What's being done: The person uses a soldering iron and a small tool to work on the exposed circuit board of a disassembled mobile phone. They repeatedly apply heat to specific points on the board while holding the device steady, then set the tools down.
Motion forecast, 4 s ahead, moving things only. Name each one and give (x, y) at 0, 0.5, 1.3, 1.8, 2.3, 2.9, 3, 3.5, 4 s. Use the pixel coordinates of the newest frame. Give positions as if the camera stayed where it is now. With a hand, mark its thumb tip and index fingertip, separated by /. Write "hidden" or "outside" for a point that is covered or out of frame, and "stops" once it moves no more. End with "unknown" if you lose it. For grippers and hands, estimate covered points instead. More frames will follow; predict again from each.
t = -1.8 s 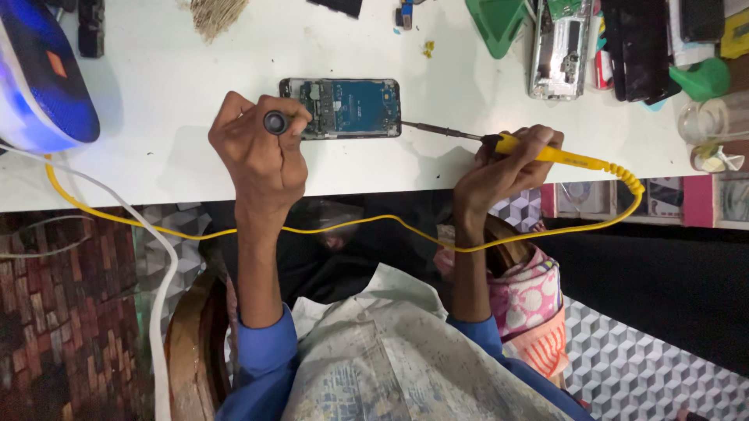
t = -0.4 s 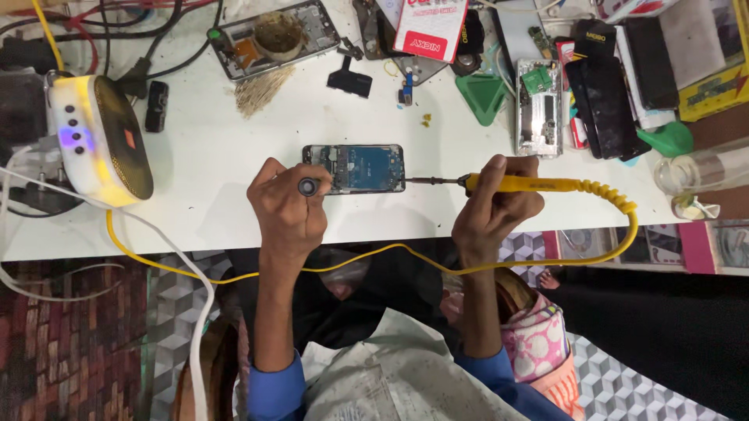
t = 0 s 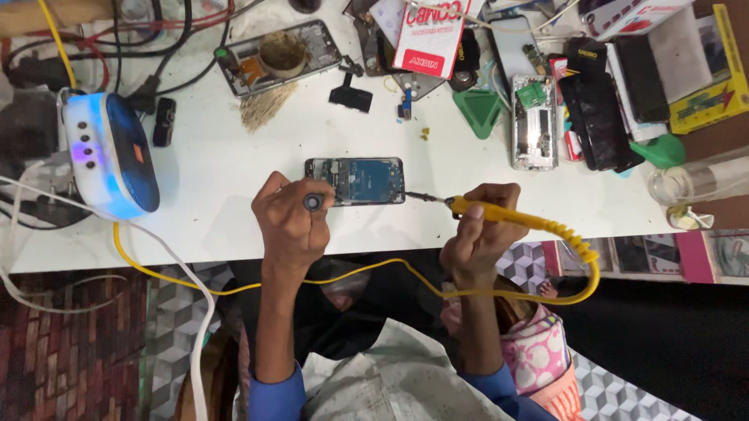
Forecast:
yellow soldering iron: (468, 207) (472, 197) (509, 144) (373, 49) (355, 64) (381, 63) (412, 69) (516, 201) (501, 203)
right hand: (478, 195)/(472, 197) (479, 181)/(474, 189) (546, 136)/(531, 138) (394, 51)/(383, 38) (369, 76)/(357, 60) (398, 72)/(389, 56) (428, 72)/(421, 62) (559, 198)/(530, 199) (547, 196)/(511, 202)

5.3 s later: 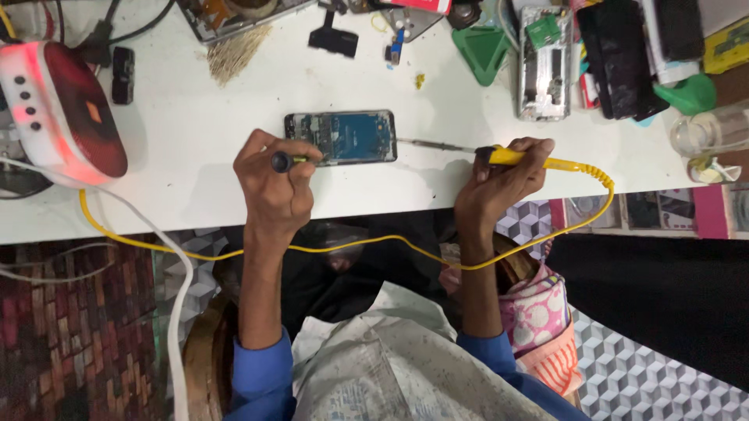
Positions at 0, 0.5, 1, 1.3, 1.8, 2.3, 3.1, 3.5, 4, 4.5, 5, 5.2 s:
yellow soldering iron: (503, 156) (503, 152) (497, 152) (496, 150) (497, 148) (494, 150) (491, 146) (491, 151) (491, 157) (503, 149) (490, 144) (493, 155)
right hand: (553, 148)/(517, 152) (552, 148)/(518, 149) (545, 144)/(508, 151) (544, 142)/(508, 149) (541, 141)/(510, 149) (537, 139)/(509, 149) (529, 137)/(504, 146) (529, 138)/(503, 153) (532, 146)/(506, 158) (549, 140)/(517, 148) (534, 137)/(498, 140) (539, 143)/(507, 153)

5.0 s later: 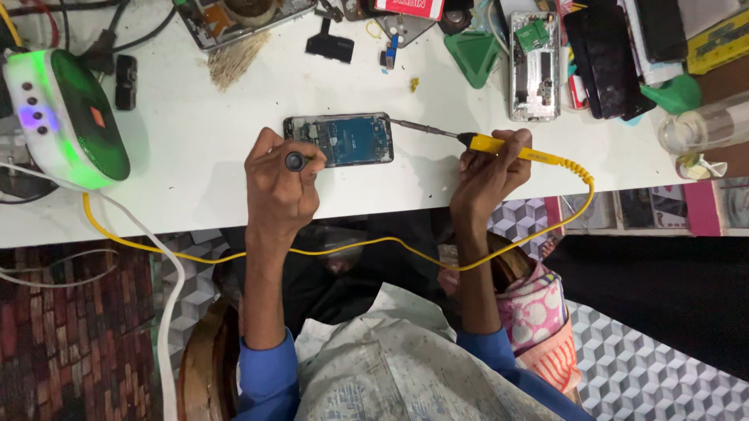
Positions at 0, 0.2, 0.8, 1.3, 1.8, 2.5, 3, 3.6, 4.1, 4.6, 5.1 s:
yellow soldering iron: (485, 144) (488, 155) (484, 153) (481, 154) (485, 153) (484, 153) (486, 157) (488, 159) (488, 157) (491, 161) (500, 165)
small black-capped screwdriver: (297, 160) (297, 156) (298, 158) (298, 159) (299, 157) (308, 159) (302, 161) (305, 161) (302, 166) (304, 167) (316, 174)
left hand: (312, 148)/(310, 159) (309, 149)/(299, 147) (317, 144)/(308, 155) (317, 144)/(310, 156) (315, 144)/(308, 158) (325, 150)/(318, 160) (330, 149)/(317, 160) (323, 147)/(314, 159) (323, 147)/(314, 160) (319, 154)/(316, 167) (325, 149)/(322, 168)
right hand: (527, 136)/(493, 140) (531, 142)/(502, 152) (529, 142)/(495, 151) (520, 140)/(492, 152) (531, 142)/(498, 151) (525, 142)/(495, 150) (527, 144)/(499, 153) (528, 148)/(498, 156) (532, 148)/(499, 156) (536, 155)/(500, 157) (549, 176)/(515, 164)

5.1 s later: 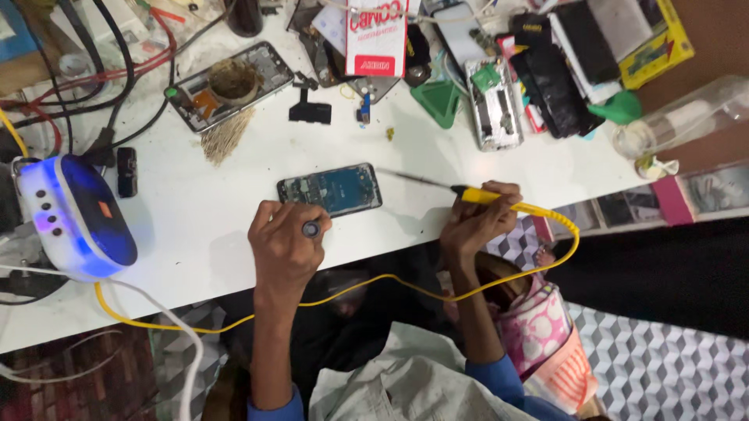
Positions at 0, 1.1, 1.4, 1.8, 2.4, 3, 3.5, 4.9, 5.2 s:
yellow soldering iron: (476, 195) (501, 178) (487, 186) (484, 195) (472, 197) stops
small black-capped screwdriver: (312, 228) (302, 225) (308, 227) (291, 220) (294, 220) (295, 221) (292, 219) stops
left hand: (318, 205)/(317, 222) (319, 209)/(314, 219) (321, 215)/(320, 225) (309, 205)/(304, 212) (310, 204)/(306, 213) (310, 207)/(307, 210) (308, 205)/(305, 215) (309, 201)/(304, 210) (308, 200)/(303, 209)
right hand: (520, 199)/(489, 192) (522, 186)/(511, 172) (509, 189)/(493, 185) (510, 186)/(491, 192) (494, 182)/(477, 194) (488, 183)/(472, 193) (486, 184)/(471, 196) (489, 182)/(475, 195) (492, 183)/(478, 196)

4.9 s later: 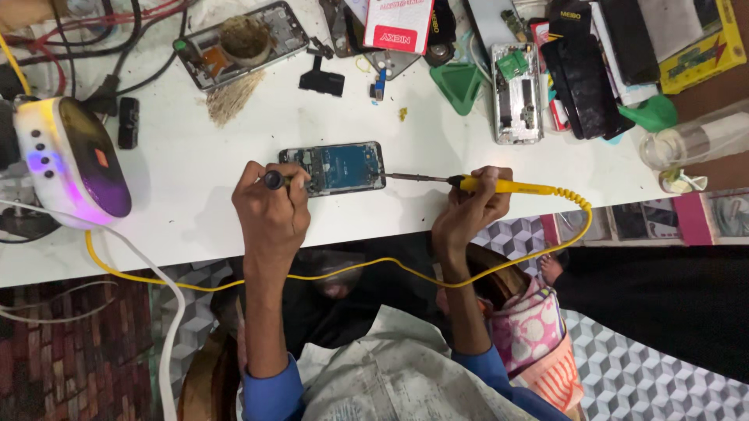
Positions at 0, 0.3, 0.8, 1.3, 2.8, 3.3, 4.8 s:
right hand: (495, 168)/(479, 180) (498, 169)/(481, 181) (497, 170)/(480, 182) (496, 173)/(481, 184) (503, 173)/(485, 182) (496, 171)/(479, 182) (514, 171)/(493, 179)

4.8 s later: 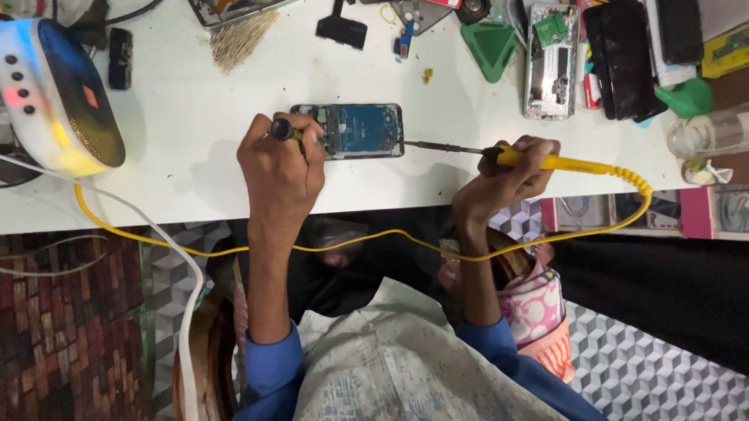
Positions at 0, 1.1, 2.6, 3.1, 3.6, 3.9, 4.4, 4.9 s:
yellow soldering iron: (510, 157) (499, 156) (498, 156) (496, 145) (505, 140) (501, 137) (506, 140) (509, 139)
right hand: (552, 148)/(525, 155) (532, 144)/(509, 151) (540, 146)/(510, 152) (526, 129)/(499, 142) (535, 124)/(509, 140) (529, 119)/(510, 133) (537, 123)/(513, 136) (541, 122)/(517, 136)

